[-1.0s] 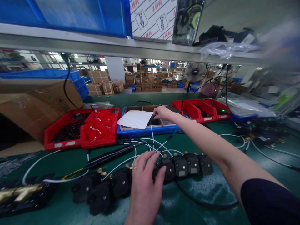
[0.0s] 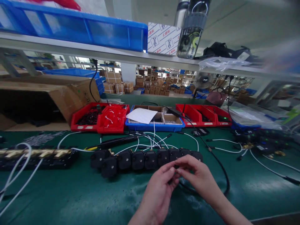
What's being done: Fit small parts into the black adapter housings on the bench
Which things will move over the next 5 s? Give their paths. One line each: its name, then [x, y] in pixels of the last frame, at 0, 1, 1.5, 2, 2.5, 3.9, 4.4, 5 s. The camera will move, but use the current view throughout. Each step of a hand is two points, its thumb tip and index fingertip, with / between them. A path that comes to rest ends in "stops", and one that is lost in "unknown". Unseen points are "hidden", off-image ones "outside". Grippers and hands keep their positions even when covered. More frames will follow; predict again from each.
small black plastic cap: [176, 167] [175, 167] [172, 154] hidden hidden hidden hidden hidden
left hand: [176, 168]/[177, 161] [174, 172]/[174, 164] [169, 162]/[171, 150] [168, 156]/[171, 151] [168, 156]/[172, 151] [171, 153]/[172, 156] unknown
right hand: [178, 170]/[174, 165] [176, 169]/[175, 166] [173, 154]/[171, 157] [173, 155]/[173, 158] [173, 154]/[173, 158] [174, 157]/[174, 159] unknown

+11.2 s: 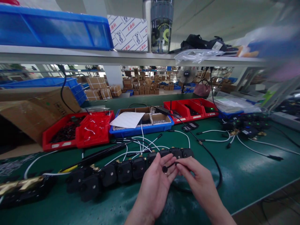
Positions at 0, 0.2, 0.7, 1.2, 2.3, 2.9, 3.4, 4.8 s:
small black plastic cap: [165, 169] hidden hidden hidden [180, 163] [187, 173] hidden hidden
left hand: [159, 153]/[172, 154] [169, 166]/[170, 157] [169, 163]/[171, 150] [170, 155]/[172, 152] [166, 153]/[182, 151] [171, 154]/[190, 152] [182, 162]/[184, 150] [183, 163]/[189, 151]
right hand: [179, 165]/[175, 163] [185, 157]/[184, 156] [175, 154]/[175, 157] [174, 155]/[174, 162] [183, 172]/[181, 163] [193, 178]/[190, 177] [193, 166]/[194, 166] [188, 153]/[188, 155]

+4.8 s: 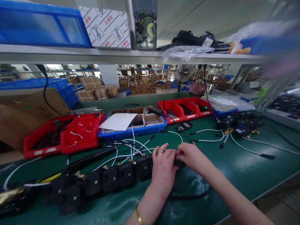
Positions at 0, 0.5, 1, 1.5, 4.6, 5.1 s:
right hand: [179, 156]/[179, 158] [178, 157]/[179, 163] [178, 158]/[177, 165] [176, 158]/[178, 164] [194, 194]/[193, 203] [191, 193]/[193, 203]

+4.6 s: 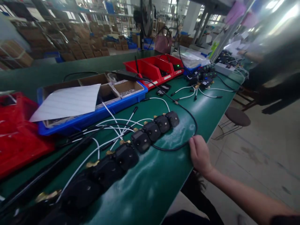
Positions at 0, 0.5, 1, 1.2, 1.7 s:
right hand: [190, 139]/[190, 145] [188, 140]/[189, 145] [184, 139]/[185, 135] [184, 139]/[185, 134] [193, 149]/[196, 145]

